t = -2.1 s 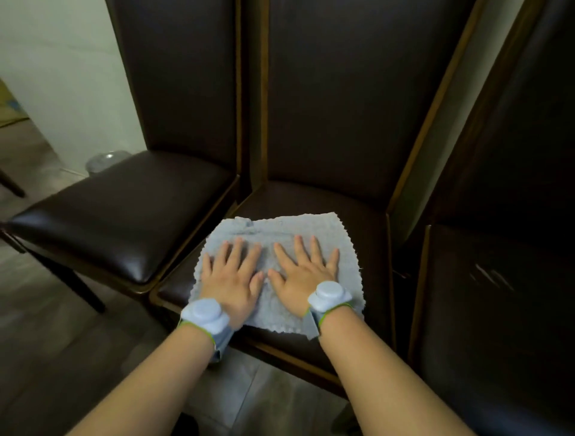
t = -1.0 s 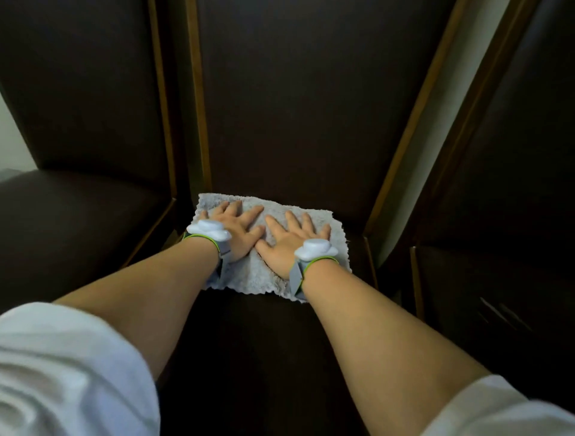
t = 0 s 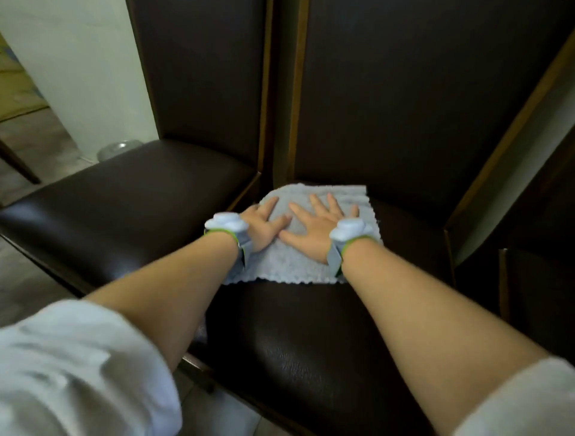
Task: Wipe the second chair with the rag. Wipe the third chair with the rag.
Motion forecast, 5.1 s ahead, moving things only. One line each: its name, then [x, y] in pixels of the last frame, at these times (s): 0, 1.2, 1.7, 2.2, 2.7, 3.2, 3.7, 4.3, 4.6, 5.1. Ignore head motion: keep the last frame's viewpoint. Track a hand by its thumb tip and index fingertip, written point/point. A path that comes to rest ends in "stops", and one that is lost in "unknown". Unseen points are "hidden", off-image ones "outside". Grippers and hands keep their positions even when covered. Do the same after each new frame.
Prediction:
light grey rag: [304, 234] [332, 362] [436, 428] outside outside outside outside outside outside outside
left hand: [290, 214]/[274, 196] [321, 433]/[330, 320] outside/[461, 376] outside outside outside outside outside outside/[566, 252] outside/[558, 278]
right hand: [280, 231]/[292, 200] [311, 428]/[332, 329] outside/[464, 392] outside outside outside outside outside outside outside

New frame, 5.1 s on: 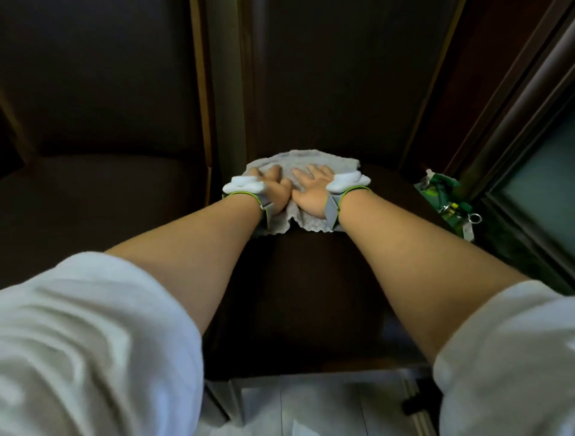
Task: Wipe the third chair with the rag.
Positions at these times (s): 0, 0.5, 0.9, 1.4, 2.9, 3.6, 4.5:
light grey rag: [296, 191] [287, 270] [289, 310] [290, 224] [370, 189] [369, 183] [419, 254]
left hand: [282, 185]/[276, 175] [269, 257]/[255, 227] [277, 309]/[258, 258] [275, 195]/[268, 181] [381, 175]/[363, 157] [380, 170]/[363, 160] [438, 248]/[420, 211]
right hand: [287, 187]/[294, 169] [265, 275]/[276, 224] [269, 334]/[276, 263] [282, 200]/[283, 180] [378, 174]/[390, 164] [373, 166]/[388, 164] [438, 240]/[457, 226]

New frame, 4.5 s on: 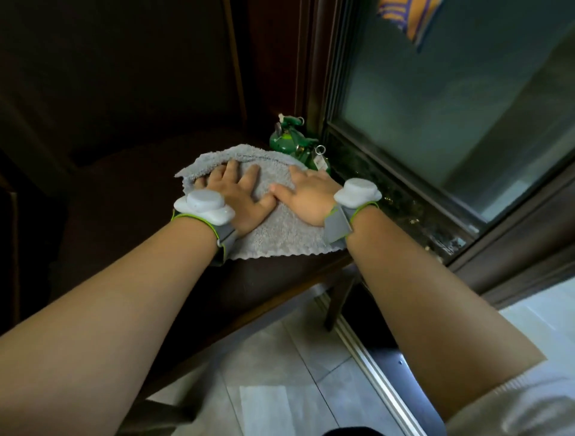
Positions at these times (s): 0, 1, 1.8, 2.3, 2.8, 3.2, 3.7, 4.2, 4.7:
light grey rag: [265, 202] [279, 252] [282, 249] [283, 246] [243, 203] [225, 170] [222, 158] [261, 208] [192, 241]
left hand: [272, 191]/[254, 161] [295, 291]/[285, 205] [303, 288]/[297, 201] [310, 273]/[299, 197] [260, 204]/[243, 156] [243, 166]/[221, 138] [250, 149]/[220, 125] [286, 216]/[266, 163] [183, 261]/[155, 195]
right hand: [272, 184]/[293, 163] [304, 281]/[317, 211] [304, 281]/[306, 219] [289, 267]/[306, 208] [235, 194]/[247, 157] [216, 153]/[224, 128] [224, 134]/[228, 125] [266, 196]/[272, 169] [156, 225]/[166, 187]

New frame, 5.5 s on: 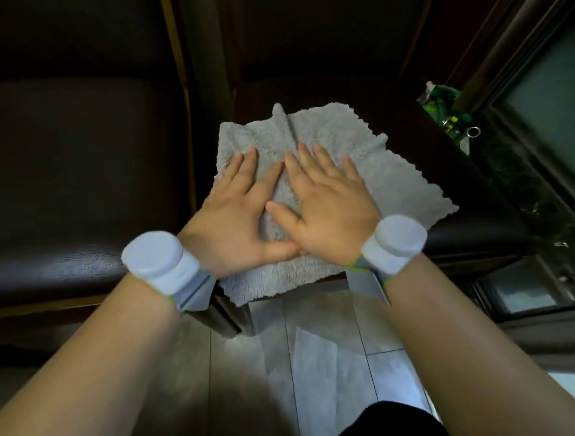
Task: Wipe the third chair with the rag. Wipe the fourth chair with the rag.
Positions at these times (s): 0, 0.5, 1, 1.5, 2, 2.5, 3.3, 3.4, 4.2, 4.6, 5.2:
light grey rag: [316, 196] [360, 183] [352, 223] hidden hidden hidden hidden hidden hidden hidden hidden
left hand: [303, 251]/[279, 155] [354, 239]/[341, 157] [328, 292]/[321, 257] unknown
right hand: [270, 199]/[289, 147] [336, 249]/[359, 159] [373, 296]/[345, 272] unknown

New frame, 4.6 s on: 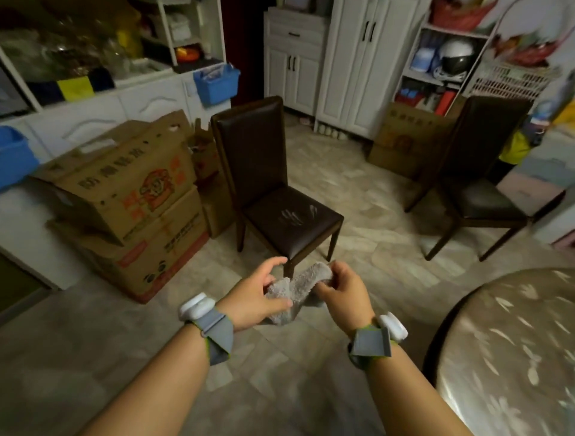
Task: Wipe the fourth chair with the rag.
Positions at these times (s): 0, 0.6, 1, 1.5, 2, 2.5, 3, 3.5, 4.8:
light grey rag: [296, 292] [307, 231] [305, 232] [291, 228] [300, 222] [315, 216] [319, 217] [306, 226] [277, 226]
left hand: [298, 302]/[289, 258] [299, 221]/[300, 219] [291, 227]/[292, 226] [281, 205]/[283, 204] [303, 226]/[306, 213] [318, 213]/[322, 205] [324, 215]/[329, 208] [309, 232]/[315, 222] [269, 233]/[270, 220]
right hand: [314, 283]/[319, 280] [316, 235]/[320, 234] [324, 233]/[324, 233] [309, 217]/[309, 213] [304, 220]/[314, 213] [322, 210]/[329, 207] [328, 212]/[334, 213] [309, 234]/[320, 231] [266, 238]/[270, 215]

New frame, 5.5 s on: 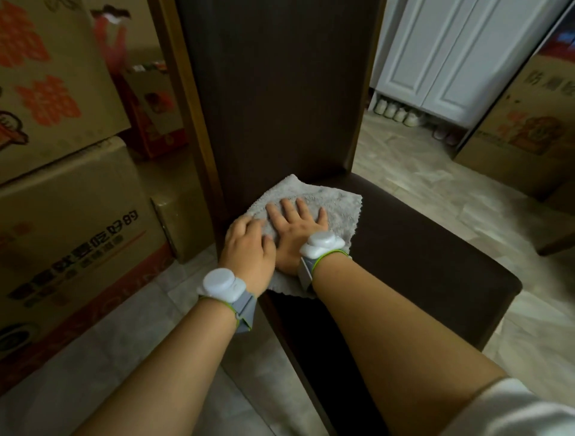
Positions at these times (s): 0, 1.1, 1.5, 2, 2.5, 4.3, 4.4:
light grey rag: [298, 229] [451, 262] [399, 224] [340, 192] [296, 213] [257, 243] [264, 245]
left hand: [264, 235]/[259, 218] [386, 249]/[382, 224] [317, 227]/[296, 204] [317, 230]/[297, 204] [238, 248]/[224, 239] [200, 270]/[177, 258] [208, 257]/[198, 232]
right hand: [264, 236]/[269, 200] [437, 258]/[460, 236] [383, 214]/[408, 202] [324, 185]/[329, 177] [270, 213]/[269, 204] [233, 262]/[225, 232] [235, 276]/[223, 244]

